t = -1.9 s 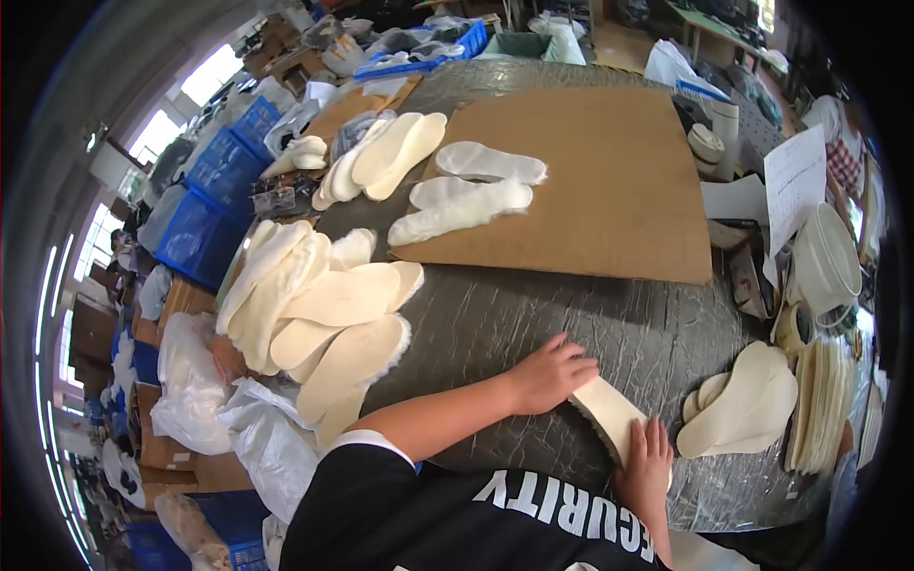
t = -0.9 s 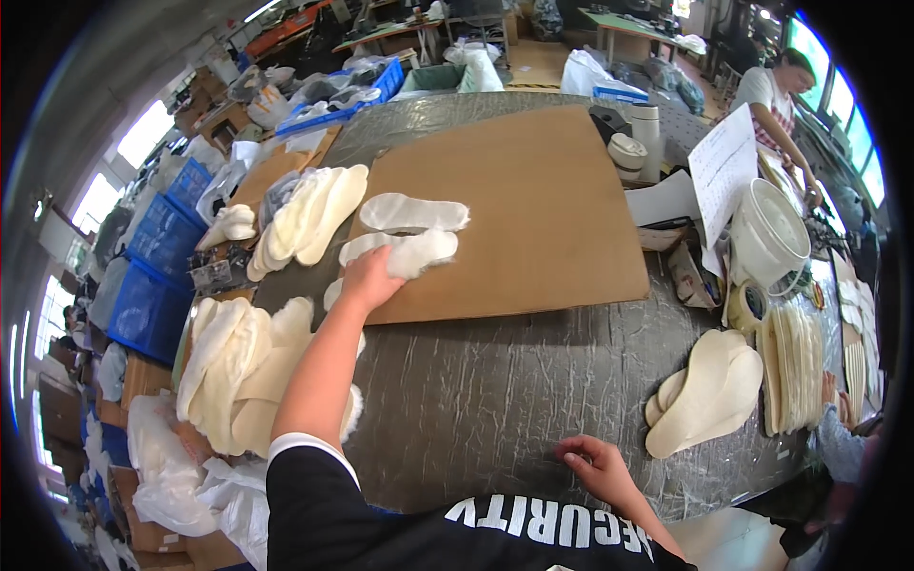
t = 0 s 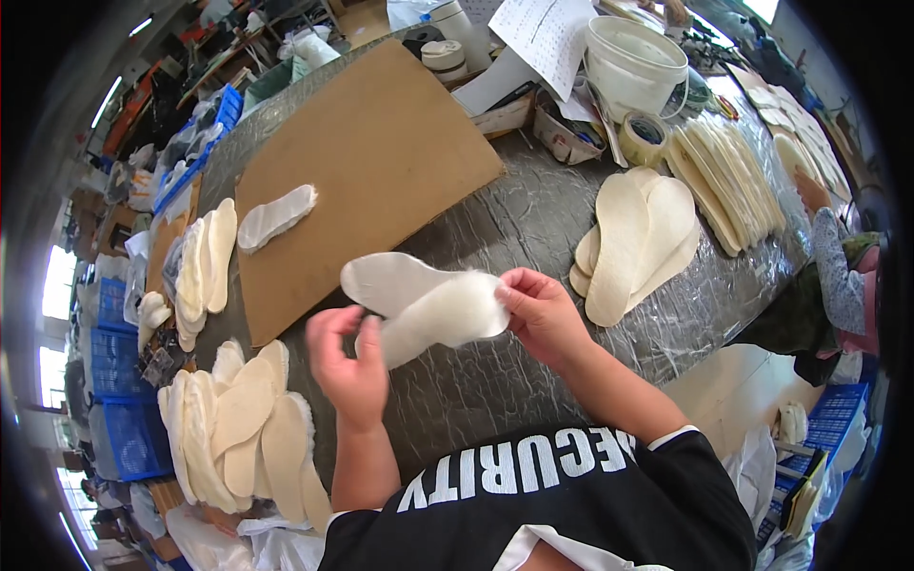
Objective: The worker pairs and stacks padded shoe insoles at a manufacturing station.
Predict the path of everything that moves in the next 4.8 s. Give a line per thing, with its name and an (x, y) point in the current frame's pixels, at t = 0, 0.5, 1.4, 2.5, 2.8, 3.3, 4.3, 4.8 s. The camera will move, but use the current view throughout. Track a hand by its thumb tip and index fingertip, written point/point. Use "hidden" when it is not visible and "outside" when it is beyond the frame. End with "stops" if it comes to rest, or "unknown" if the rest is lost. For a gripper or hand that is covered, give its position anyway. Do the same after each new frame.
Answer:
fluffy cream fleece insole: (440, 314) (458, 338) (453, 344) (489, 260) stops
white-backed fleece insole: (400, 285) (475, 315) (467, 314) (275, 371) (277, 365) (327, 393) (407, 286) (458, 358)
left hand: (376, 322)/(357, 311) (458, 361)/(442, 350) (419, 327)/(420, 332) (190, 371)/(196, 350) (211, 364)/(219, 336) (242, 351)/(266, 324) (353, 223)/(362, 214) (341, 362)/(331, 347)
right hand: (497, 290)/(497, 289) (472, 333)/(475, 331) (464, 333)/(469, 328) (532, 165)/(516, 178) (497, 221)/(498, 211) (293, 318)/(302, 289) (465, 322)/(446, 280) (555, 340)/(556, 340)

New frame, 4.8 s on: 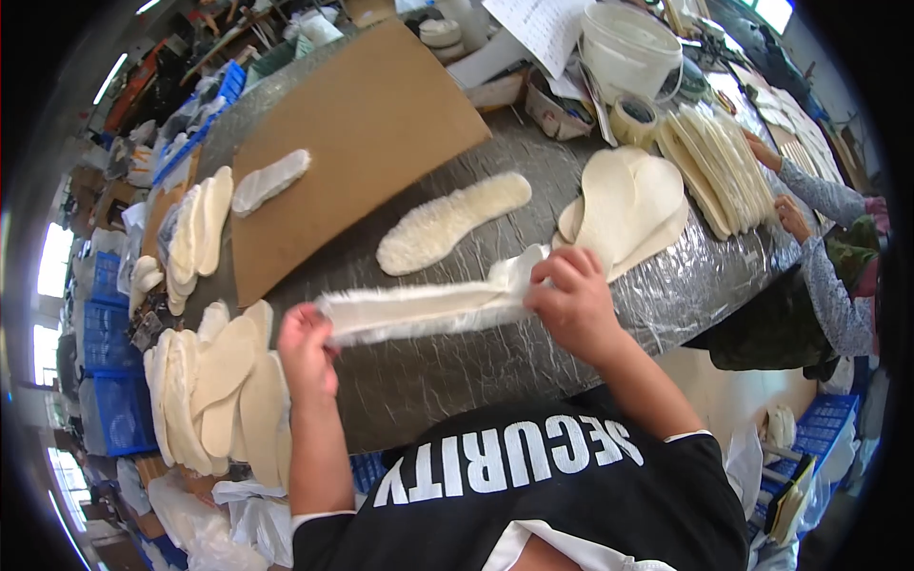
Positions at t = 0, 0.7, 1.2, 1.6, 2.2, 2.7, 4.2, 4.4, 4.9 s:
white-backed fleece insole: (433, 308) (496, 343) (448, 341) (442, 333) (490, 347) (505, 345) (463, 365) stops
flat cream felt insole: (604, 207) (604, 207) (604, 207) (604, 207) (604, 207) (604, 207) (604, 207) (628, 210) (736, 191)
left hand: (321, 318)/(313, 304) (487, 369)/(484, 347) (437, 311)/(436, 317) (431, 311)/(429, 318) (419, 359)/(418, 351) (395, 385)/(394, 371) (292, 377)/(297, 376) (406, 303)/(408, 299) (564, 230)/(560, 231)
right hand: (534, 303)/(534, 301) (538, 363)/(531, 356) (540, 374)/(548, 368) (513, 311)/(516, 285) (546, 358)/(553, 318) (580, 338)/(582, 321) (600, 302)/(618, 278) (576, 302)/(590, 256) (707, 239)/(690, 218)

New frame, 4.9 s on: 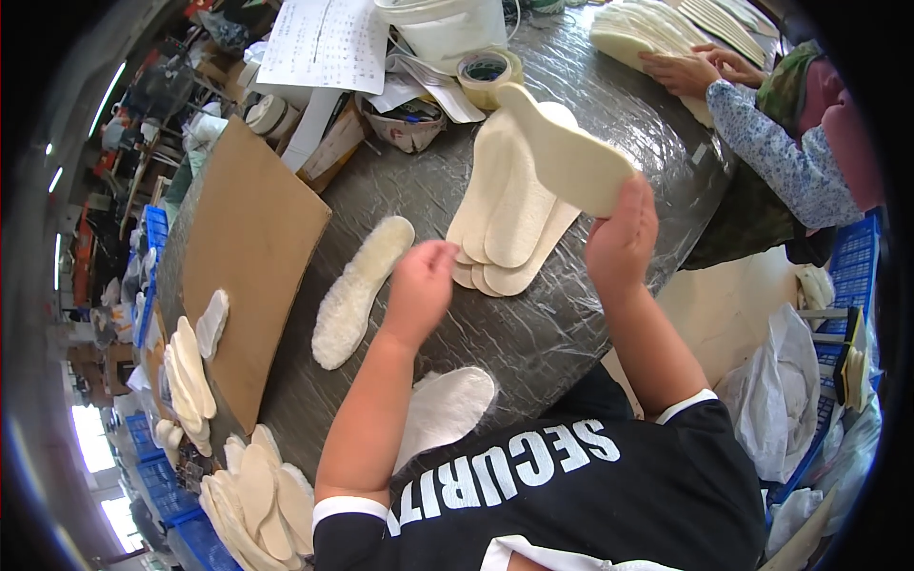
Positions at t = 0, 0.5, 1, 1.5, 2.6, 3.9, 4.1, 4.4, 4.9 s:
white-backed fleece insole: (436, 414) (436, 414) (436, 414) (436, 414) (436, 414) (491, 383) (493, 386) (467, 386) (413, 385)
flat cream felt insole: (568, 154) (324, 330) (429, 430) (438, 422) (439, 413) (447, 390) (450, 390) (454, 387) (441, 403)
left hand: (454, 255)/(457, 252) (295, 351)/(362, 303) (431, 502)/(385, 446) (434, 479)/(401, 440) (436, 469)/(404, 428) (444, 448)/(412, 403) (447, 448)/(413, 402) (452, 447)/(420, 397) (458, 459)/(423, 410)
right hand: (615, 183)/(584, 168) (473, 401)/(450, 350) (516, 392)/(497, 372) (512, 397)/(486, 385) (507, 394)/(483, 381) (518, 439)/(473, 422) (516, 441)/(473, 424) (511, 441)/(479, 426) (495, 420)/(443, 358)

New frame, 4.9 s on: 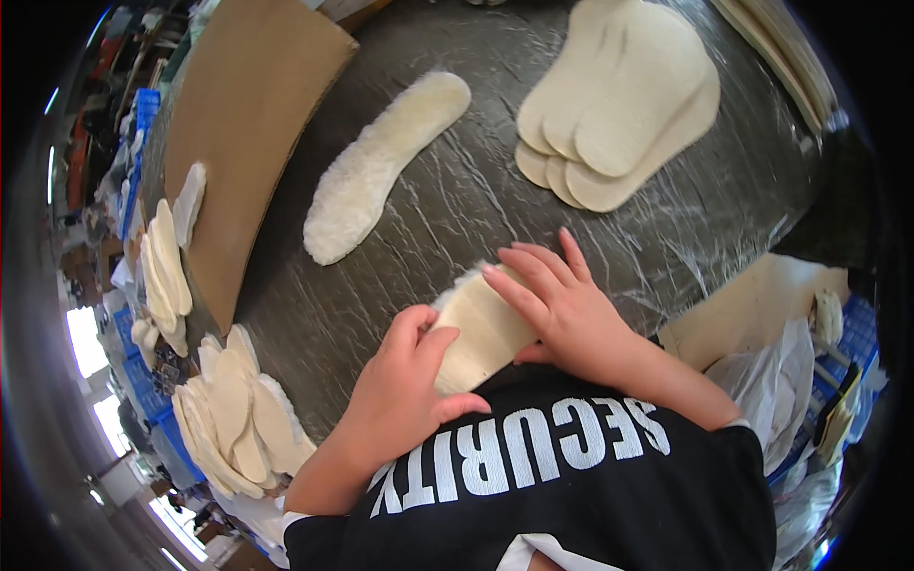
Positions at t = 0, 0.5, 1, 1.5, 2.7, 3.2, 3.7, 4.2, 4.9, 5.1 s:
white-backed fleece insole: (454, 290) (454, 290) (454, 290) (446, 325) (451, 305) (430, 323) (417, 314) (378, 331) (377, 339) (375, 343)
flat cream felt insole: (474, 335) (483, 339) (499, 328) (501, 339) (493, 325) (480, 330) (466, 327) (447, 310) stops
left hand: (477, 405)/(444, 336) (418, 386)/(406, 380) (426, 408)/(424, 384) (415, 415)/(433, 393) (424, 365)/(419, 355) (414, 365)/(412, 335) (388, 364)/(385, 339) (366, 333)/(376, 324) (374, 326)/(384, 325) (376, 328)/(384, 327)
right hand: (525, 358)/(482, 272) (542, 366)/(515, 289) (526, 263)/(511, 236) (503, 278)/(513, 274) (496, 256)/(496, 250) (522, 366)/(451, 301) (505, 360)/(456, 276) (436, 352)/(371, 286) (439, 350)/(376, 293) (439, 352)/(377, 295)

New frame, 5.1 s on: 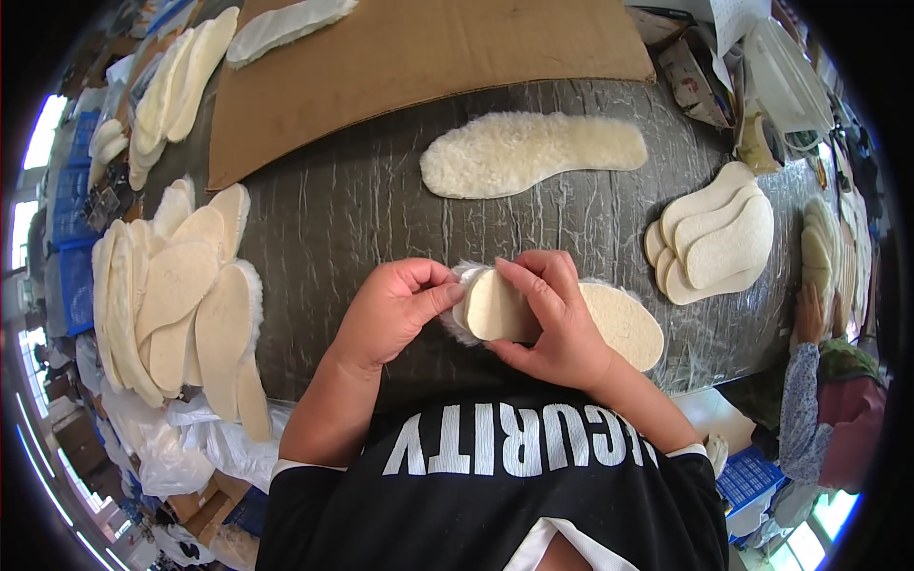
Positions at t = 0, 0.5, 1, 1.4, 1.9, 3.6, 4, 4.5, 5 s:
white-backed fleece insole: (460, 305) (458, 307) (462, 307) (467, 298) (463, 305) (490, 287) (496, 298) (516, 356) (538, 342)
flat cream felt insole: (554, 314) (552, 314) (552, 313) (554, 316) (553, 315) (512, 321) (507, 334) (527, 326) (539, 321)
left hand: (459, 289)/(462, 292) (457, 288)/(463, 297) (458, 297)/(462, 306) (454, 293)/(456, 301) (454, 298)/(453, 308) (433, 331)/(429, 307) (413, 316)/(403, 278) (398, 249)/(392, 232) (499, 357)/(502, 331)
right hand: (498, 342)/(499, 263) (495, 343)/(495, 264) (495, 343)/(496, 265) (498, 345)/(503, 275) (497, 345)/(502, 269) (547, 319)/(572, 261) (542, 338)/(551, 288) (554, 386)/(536, 288) (583, 331)/(516, 337)

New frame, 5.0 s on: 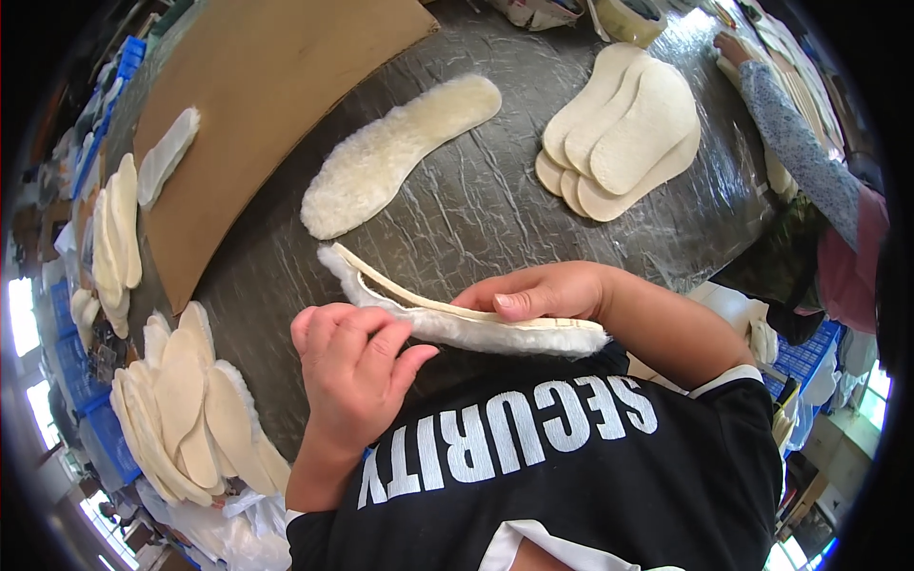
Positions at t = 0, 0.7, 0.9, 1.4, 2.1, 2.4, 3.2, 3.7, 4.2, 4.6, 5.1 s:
white-backed fleece insole: (450, 331) (499, 351) (500, 352) (498, 353) (482, 346) (482, 346) (469, 342) (468, 342) (442, 326) stops
flat cream felt insole: (450, 310) (480, 320) (476, 313) (477, 319) (467, 322) (470, 323) (458, 315) (462, 318) (440, 300) stops
left hand: (427, 358)/(409, 336) (475, 348)/(485, 337) (475, 361)/(484, 353) (475, 340)/(478, 330) (454, 337)/(452, 332) (460, 336)/(456, 330) (446, 336)/(446, 324) (450, 325)/(445, 323) (397, 309)/(397, 293) (405, 314)/(398, 301) (405, 314)/(394, 315)
right hand: (485, 303)/(446, 330) (461, 298)/(444, 337) (463, 302)/(444, 327) (484, 295)/(455, 341) (522, 347)/(466, 320) (523, 347)/(467, 320) (494, 333)/(487, 326) (496, 335)/(481, 323) (477, 327)/(484, 318) (480, 325)/(484, 315) (480, 321)/(473, 308)

